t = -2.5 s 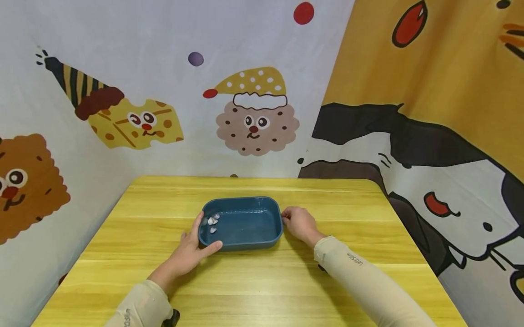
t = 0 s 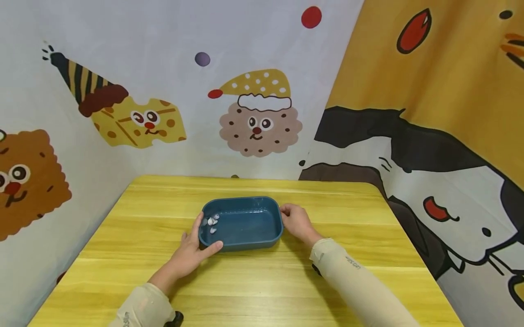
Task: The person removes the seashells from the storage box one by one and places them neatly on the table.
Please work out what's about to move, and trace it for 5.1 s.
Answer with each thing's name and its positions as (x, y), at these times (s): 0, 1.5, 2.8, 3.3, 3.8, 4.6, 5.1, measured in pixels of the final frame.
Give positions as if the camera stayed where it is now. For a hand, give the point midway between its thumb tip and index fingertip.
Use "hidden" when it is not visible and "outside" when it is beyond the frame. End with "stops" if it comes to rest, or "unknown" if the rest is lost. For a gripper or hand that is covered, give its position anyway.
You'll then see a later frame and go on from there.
small purple-white seashell: (214, 230) hidden (320, 221) (314, 225) stops
right hand: (279, 214) (209, 227) (321, 220) (316, 226) stops

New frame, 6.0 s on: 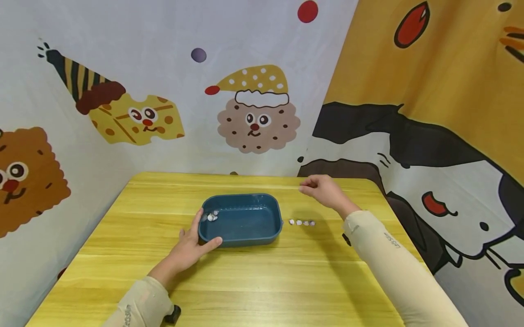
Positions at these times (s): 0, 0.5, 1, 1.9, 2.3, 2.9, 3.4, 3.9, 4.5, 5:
small gray-purple seashell: (215, 213) (215, 213) (215, 213) (220, 217) (221, 217) (218, 219) (245, 200) (330, 219) (318, 222) (317, 221)
right hand: (300, 189) (232, 204) (218, 215) (218, 220) (221, 216) (218, 219) (248, 202) (331, 220) (322, 224) (323, 220)

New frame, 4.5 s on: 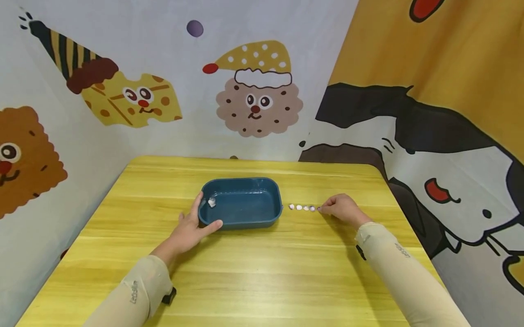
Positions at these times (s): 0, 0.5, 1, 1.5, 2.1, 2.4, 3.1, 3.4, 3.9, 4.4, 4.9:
small white seashell: (211, 202) (211, 202) (211, 202) (211, 202) (213, 204) (213, 205) (287, 177) (333, 199) (327, 208) stops
right hand: (323, 211) (324, 207) (279, 179) (212, 199) (212, 204) (212, 206) (289, 181) (336, 202) (331, 211) stops

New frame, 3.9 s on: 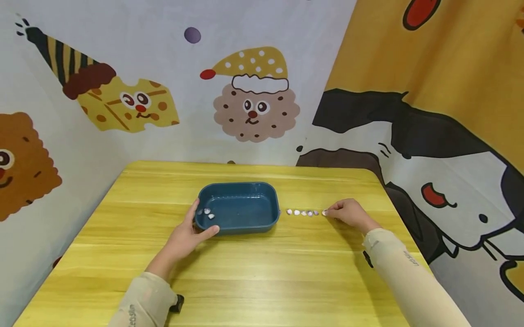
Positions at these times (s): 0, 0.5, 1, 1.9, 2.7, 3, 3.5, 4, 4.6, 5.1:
right hand: (329, 215) (327, 215) (328, 215) (328, 212) (322, 194) (263, 179) (209, 218) (206, 222) (204, 223) (207, 219)

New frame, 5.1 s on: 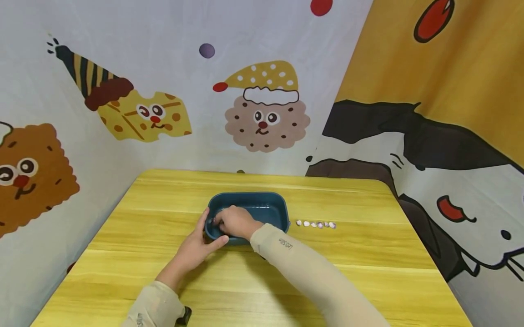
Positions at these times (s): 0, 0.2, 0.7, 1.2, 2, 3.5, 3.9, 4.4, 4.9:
small white seashell: hidden hidden hidden (236, 226) (314, 201) (339, 224) stops
right hand: (217, 226) (219, 226) (227, 228) (236, 226) (316, 200) (343, 224) (342, 223) (337, 209) (269, 203)

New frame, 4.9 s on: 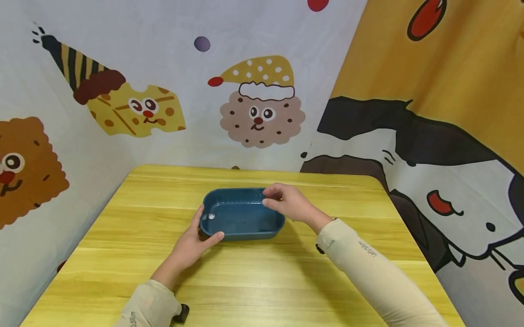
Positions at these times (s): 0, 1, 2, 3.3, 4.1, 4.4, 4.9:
small pale lilac seashell: (211, 216) (211, 216) (211, 216) (213, 223) (226, 213) (294, 191) (346, 217)
right hand: (265, 199) (213, 225) (216, 237) (211, 226) (227, 216) (295, 193) (348, 218)

